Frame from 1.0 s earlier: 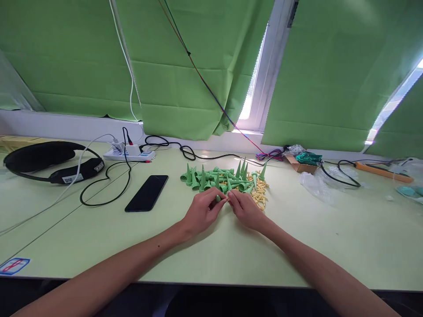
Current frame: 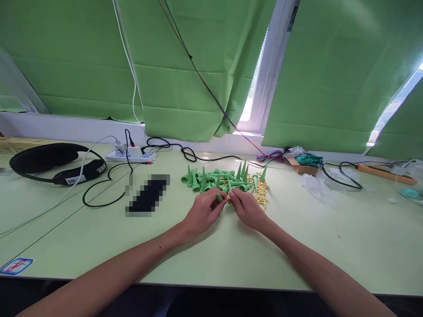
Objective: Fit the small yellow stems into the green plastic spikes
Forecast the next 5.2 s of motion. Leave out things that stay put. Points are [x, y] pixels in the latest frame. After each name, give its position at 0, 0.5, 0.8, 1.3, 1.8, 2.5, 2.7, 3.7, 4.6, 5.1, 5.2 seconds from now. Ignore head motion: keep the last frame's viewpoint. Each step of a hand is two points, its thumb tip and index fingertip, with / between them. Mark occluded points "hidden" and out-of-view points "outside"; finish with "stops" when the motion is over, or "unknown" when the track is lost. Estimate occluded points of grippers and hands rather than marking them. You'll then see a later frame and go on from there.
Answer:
green plastic spike: [219, 198] [220, 200] [221, 198] [224, 194] [220, 193] [221, 195] [224, 197] [235, 189] [273, 166] [275, 172] [273, 171]
left hand: [226, 200]/[227, 201] [225, 201]/[228, 202] [226, 200]/[228, 200] [226, 198]/[225, 190] [225, 204]/[228, 191] [225, 207]/[230, 195] [225, 210]/[231, 200] [233, 207]/[232, 200] [231, 212]/[227, 218] stops
right hand: [230, 194]/[237, 205] [230, 193]/[237, 206] [229, 193]/[238, 206] [230, 194]/[229, 197] [225, 201]/[225, 199] [224, 202]/[226, 203] [223, 204]/[230, 208] [234, 191]/[237, 199] [269, 167]/[269, 172] [271, 172]/[271, 176] [269, 173]/[269, 177]

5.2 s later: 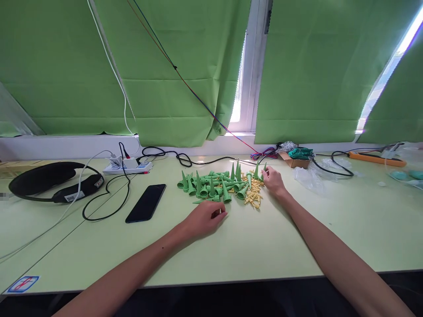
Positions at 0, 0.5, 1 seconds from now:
right hand: [263, 170]/[263, 174] [263, 171]/[262, 173] [262, 170]/[267, 166]

